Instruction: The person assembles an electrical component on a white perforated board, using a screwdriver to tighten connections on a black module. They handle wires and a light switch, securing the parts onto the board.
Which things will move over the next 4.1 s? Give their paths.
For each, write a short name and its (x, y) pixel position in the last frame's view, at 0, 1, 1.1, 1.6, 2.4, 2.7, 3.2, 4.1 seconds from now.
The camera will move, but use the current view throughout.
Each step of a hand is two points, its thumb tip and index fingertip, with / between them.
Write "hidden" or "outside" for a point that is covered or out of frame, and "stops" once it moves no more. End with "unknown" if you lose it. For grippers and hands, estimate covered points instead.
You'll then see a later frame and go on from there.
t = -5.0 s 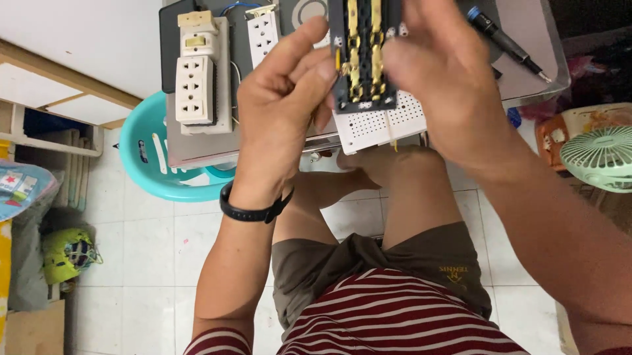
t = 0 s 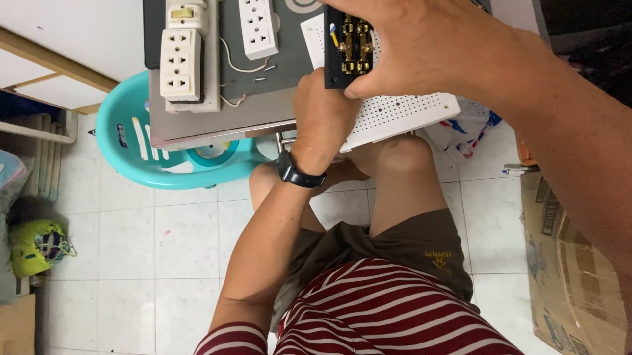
black socket module with brass contacts: hidden (367, 42) (372, 45) (378, 41) (376, 41) (379, 41) (379, 49) (376, 60)
white perforated board with switch: (385, 91) (385, 91) (385, 91) (385, 91) (385, 91) (385, 91) (372, 96) (375, 107)
short yellow wire: (335, 39) (346, 36) (353, 40) (357, 35) (356, 36) (359, 35) (364, 43) (350, 84)
left hand: (343, 91)/(339, 100) (346, 85)/(329, 103) (349, 94)/(338, 104) (338, 89)/(331, 96) (346, 84)/(330, 101) (336, 90)/(329, 106) (348, 131)/(327, 143) (348, 94)/(337, 101)

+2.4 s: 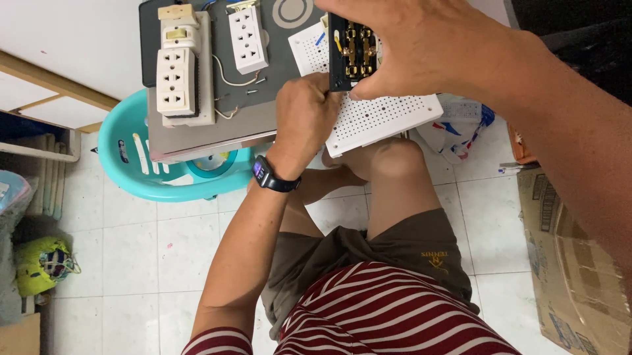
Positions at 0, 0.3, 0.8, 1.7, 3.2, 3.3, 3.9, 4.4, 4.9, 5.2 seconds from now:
black socket module with brass contacts: (354, 48) (357, 48) (358, 55) (360, 66) (363, 63) (362, 64) (362, 61) (360, 61) (354, 86) (359, 111)
white perforated board with switch: (367, 102) (367, 102) (355, 100) (361, 110) (361, 110) (361, 110) (361, 110) (361, 110) (354, 95) (351, 92)
short yellow wire: (339, 44) (342, 43) (344, 50) (337, 90) (339, 89) (338, 89) (339, 78) (336, 73) (324, 96) (345, 111)
left hand: (332, 90)/(318, 107) (324, 97)/(318, 112) (336, 135)/(317, 147) (334, 100)/(324, 107) (328, 109)/(319, 123) (332, 108)/(321, 122) (337, 113)/(341, 120) (346, 109)/(341, 120) (326, 129)/(307, 121) (316, 116)/(304, 118)
right hand: (357, 93)/(326, 11) (361, 93)/(327, 10) (368, 103)/(331, 15) (362, 108)/(336, 29) (367, 107)/(339, 32) (366, 107)/(337, 30) (366, 105)/(337, 26) (366, 104)/(335, 28) (371, 130)/(325, 59) (382, 148)/(324, 82)

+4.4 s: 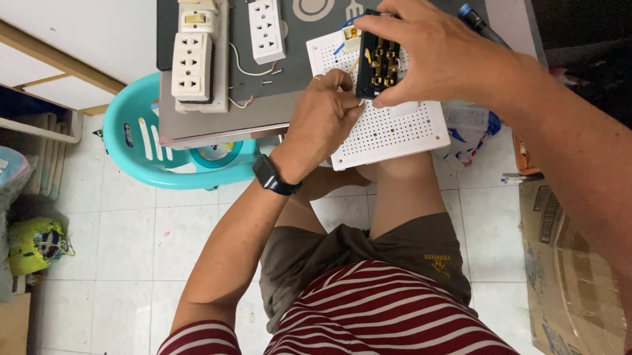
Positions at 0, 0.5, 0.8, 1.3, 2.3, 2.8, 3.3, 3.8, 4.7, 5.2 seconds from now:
black socket module with brass contacts: (380, 58) (372, 83) (376, 108) (370, 75) (361, 74) (353, 81) (348, 93) (355, 83) (327, 123) (294, 135)
white perforated board with switch: (380, 108) (372, 92) (370, 89) (358, 90) (341, 95) (341, 95) (346, 103) (354, 100) (369, 122) (346, 163)
short yellow wire: (354, 69) (341, 91) (362, 107) (345, 81) (342, 82) (336, 98) (327, 104) (336, 99) hidden hidden
left hand: (361, 106)/(356, 116) (340, 124)/(321, 115) (331, 111)/(319, 112) (336, 95)/(332, 64) (343, 92)/(305, 98) (337, 104)/(311, 120) (328, 122)/(340, 121) (321, 124)/(336, 118) (349, 122)/(311, 100) (272, 119)/(302, 103)
right hand: (383, 101)/(359, 23) (387, 128)/(346, 53) (398, 146)/(344, 76) (391, 122)/(340, 44) (376, 120)/(328, 42) (365, 129)/(320, 50) (367, 133)/(321, 73) (404, 149)/(404, 134) (368, 202)/(367, 190) (340, 240)/(351, 238)

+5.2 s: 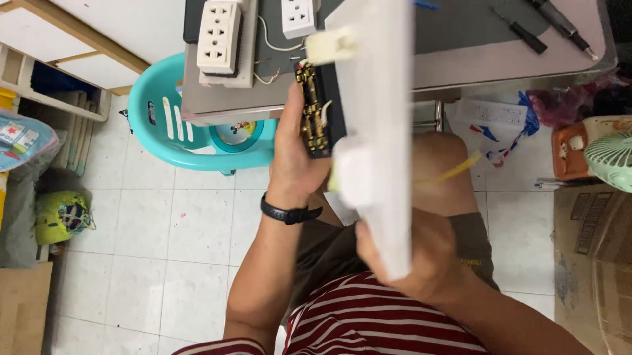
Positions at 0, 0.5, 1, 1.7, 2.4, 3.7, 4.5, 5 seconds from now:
black socket module with brass contacts: (320, 108) hidden hidden (366, 317) (381, 277) (370, 34) (370, 36) (371, 40)
white perforated board with switch: (380, 133) (276, 244) (312, 270) outside (423, 260) (403, 28) (397, 22) (399, 25)
short yellow wire: hidden (348, 249) (391, 299) hidden hidden hidden hidden hidden
left hand: (298, 90)/(331, 74) (308, 191)/(313, 164) (332, 221)/(334, 196) (369, 312)/(375, 274) (407, 261)/(375, 197) (385, 70)/outside (390, 85)/(377, 4) (388, 80)/outside
right hand: (363, 225)/(375, 224) (444, 276)/(452, 262) (369, 293)/(375, 287) (450, 308)/(446, 302) (474, 234)/(444, 229) (455, 34)/(465, 42) (388, 55)/(393, 25) (394, 56)/(392, 31)

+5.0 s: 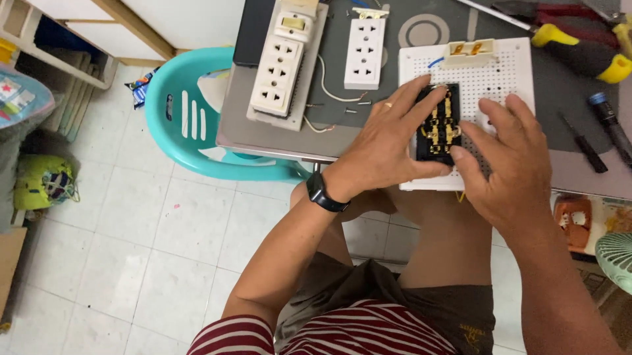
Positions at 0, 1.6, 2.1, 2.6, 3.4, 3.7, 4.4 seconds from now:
black socket module with brass contacts: (438, 123) (447, 133) (463, 134) (468, 136) (468, 133) (460, 136) (463, 131)
white perforated board with switch: (467, 110) (470, 139) stops
small silver screw: hidden hidden (568, 131) (581, 127) hidden hidden hidden
left hand: (448, 169)/(445, 89) (429, 169)/(453, 97) (450, 174)/(464, 102) (443, 173)/(481, 106) (440, 169)/(484, 103) (428, 167)/(481, 105) (447, 175)/(465, 104)

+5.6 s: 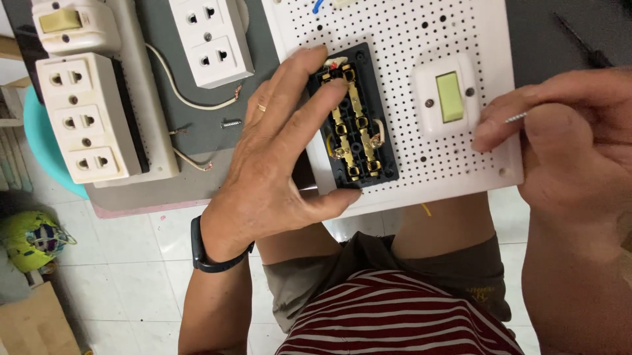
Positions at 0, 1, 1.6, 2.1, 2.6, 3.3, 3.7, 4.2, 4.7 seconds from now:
black socket module with brass contacts: (355, 118) (325, 131) (319, 178) (318, 194) (333, 180) (326, 185) (331, 178) (349, 193) (356, 191)
white perforated board with switch: (405, 89) (378, 85) (378, 84) (389, 108) (403, 78) (412, 96) (413, 103) (426, 99) (434, 95)
short yellow wire: (329, 144) (305, 153) hidden hidden hidden hidden hidden hidden hidden
small silver screw: (516, 117) (466, 15) outside hidden hidden hidden hidden hidden hidden
left hand: (361, 187)/(339, 86) (374, 191)/(288, 126) (357, 220)/(282, 161) (356, 215)/(251, 162) (384, 206)/(279, 184) (371, 203)/(291, 210) (379, 205)/(289, 195) (382, 208)/(304, 221) (387, 209)/(310, 216)
right hand: (540, 106)/(529, 99) outside/(480, 16) outside/(577, 3) outside/(618, 63) outside/(604, 55) outside/(612, 28) outside/(620, 48) outside outside

